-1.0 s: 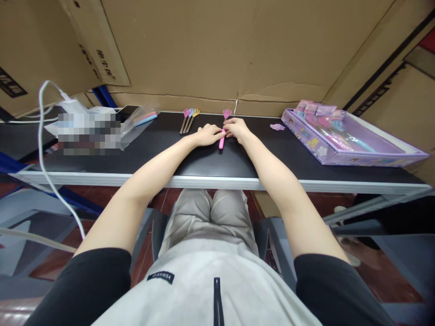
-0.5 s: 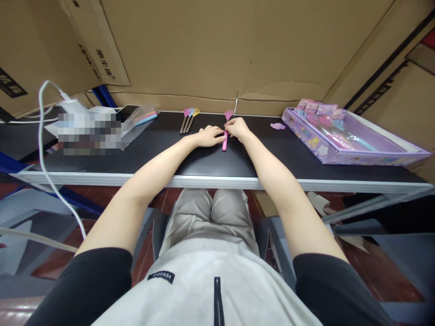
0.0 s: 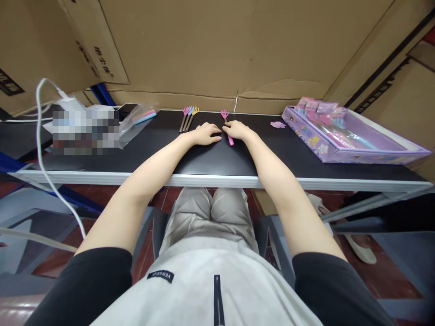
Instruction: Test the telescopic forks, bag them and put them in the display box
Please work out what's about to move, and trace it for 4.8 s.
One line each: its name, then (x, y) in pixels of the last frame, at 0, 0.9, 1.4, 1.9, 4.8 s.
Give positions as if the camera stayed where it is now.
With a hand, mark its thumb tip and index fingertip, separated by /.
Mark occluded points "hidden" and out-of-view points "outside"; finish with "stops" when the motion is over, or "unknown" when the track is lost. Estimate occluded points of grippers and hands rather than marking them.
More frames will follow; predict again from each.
pink telescopic fork: (228, 128) (235, 124) (236, 125) (237, 126) (237, 129)
left hand: (220, 139)/(223, 135) (215, 137)/(216, 131) (215, 137)/(217, 132) (179, 103)/(164, 103) unknown
right hand: (223, 128)/(222, 125) (235, 134)/(232, 120) (236, 133)/(236, 121) (232, 127)/(231, 119) (220, 116)/(220, 116)

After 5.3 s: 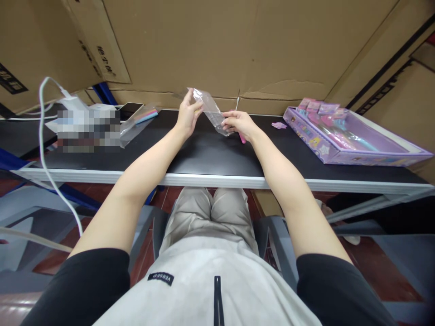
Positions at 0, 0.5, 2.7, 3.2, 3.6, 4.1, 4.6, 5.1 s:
pink telescopic fork: (240, 132) (240, 132) (240, 132) (238, 126) (241, 126) (246, 125) stops
clear plastic sleeve: (209, 110) (206, 122) (198, 124) stops
right hand: (220, 124)/(220, 116) (220, 128)/(219, 124) (241, 122)/(237, 118) (236, 130)/(240, 126) (241, 131)/(243, 126) (249, 129)/(253, 123) unknown

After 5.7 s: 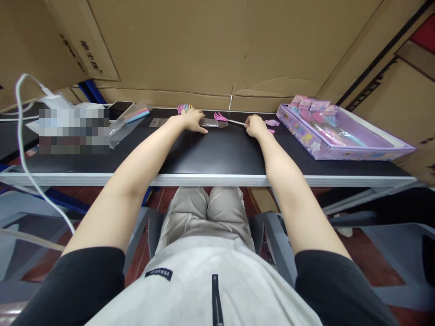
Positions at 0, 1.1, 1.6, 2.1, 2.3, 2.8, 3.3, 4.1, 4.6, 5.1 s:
pink telescopic fork: (244, 124) (250, 122) (244, 123) (232, 125) (228, 126) (223, 127) (221, 128) (217, 127) (214, 123) (211, 119)
left hand: (208, 132)/(206, 118) (214, 130)/(212, 121) (218, 132)/(218, 123) (220, 132)/(221, 126) (221, 132)/(222, 128) (221, 132)/(221, 128) (222, 132)/(222, 127) (221, 130)/(223, 127) (218, 130)/(219, 121) (207, 123)/(207, 117)
right hand: (247, 126)/(243, 126) (251, 123)/(247, 123) (243, 125)/(241, 125) (234, 127)/(233, 126) (229, 128)/(229, 128) (227, 129)/(224, 127) (244, 135)/(246, 133) (236, 131)/(236, 130) (233, 127)/(233, 127) (232, 122)/(233, 121)

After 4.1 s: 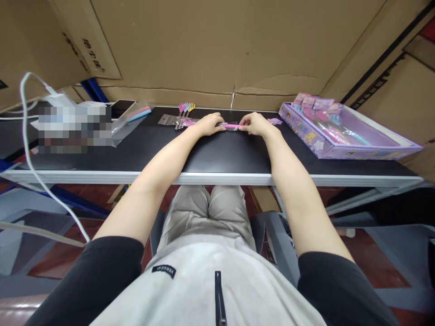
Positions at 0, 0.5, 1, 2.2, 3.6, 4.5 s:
pink telescopic fork: (219, 125) (215, 121) (213, 117) (210, 118) (220, 124) (223, 126)
clear plastic sleeve: (195, 123) (195, 121) (194, 116) (201, 117) (218, 122) (222, 121)
left hand: (223, 129)/(224, 126) (219, 128)/(220, 119) (209, 122)/(209, 116) (212, 119)/(215, 120) (221, 126)/(216, 117) (220, 130)/(223, 118)
right hand: (238, 130)/(238, 128) (235, 125)/(235, 125) (234, 121)/(235, 119) (226, 124)/(228, 121) (223, 131)/(233, 133) (220, 132)/(224, 140)

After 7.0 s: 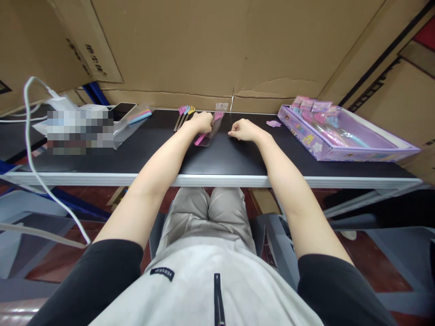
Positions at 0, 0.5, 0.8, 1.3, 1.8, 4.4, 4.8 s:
pink telescopic fork: (209, 130) (202, 130) (197, 129) (195, 128) (190, 130) (186, 130) (186, 131)
clear plastic sleeve: (212, 127) (204, 128) (200, 128) (199, 128) stops
right hand: (230, 136)/(233, 137) (230, 136)/(233, 136) (230, 136)/(234, 136) (231, 135)/(234, 137) (230, 136)/(233, 137) (279, 124)/(280, 122) (269, 114)/(274, 112)

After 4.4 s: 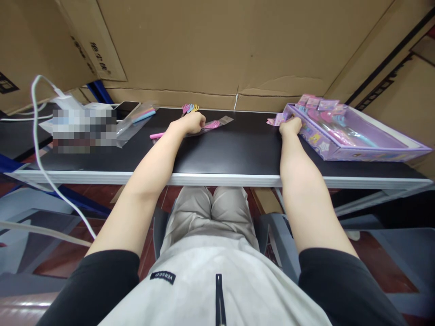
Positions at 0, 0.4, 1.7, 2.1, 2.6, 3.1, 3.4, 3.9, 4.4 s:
pink telescopic fork: (190, 129) (190, 130) (189, 131) (185, 132) (184, 133) stops
clear plastic sleeve: (201, 129) (201, 129) (196, 131) (191, 133) (188, 134) stops
small purple label card: (280, 119) (283, 117) hidden (254, 112) (239, 118) (235, 119) (236, 118) stops
left hand: (195, 130)/(204, 130) (196, 131)/(204, 130) (204, 128)/(209, 128) (213, 126)/(212, 125) (222, 128)/(226, 130) (223, 131)/(231, 129) stops
right hand: (284, 124)/(285, 121) (274, 113)/(279, 111) unknown

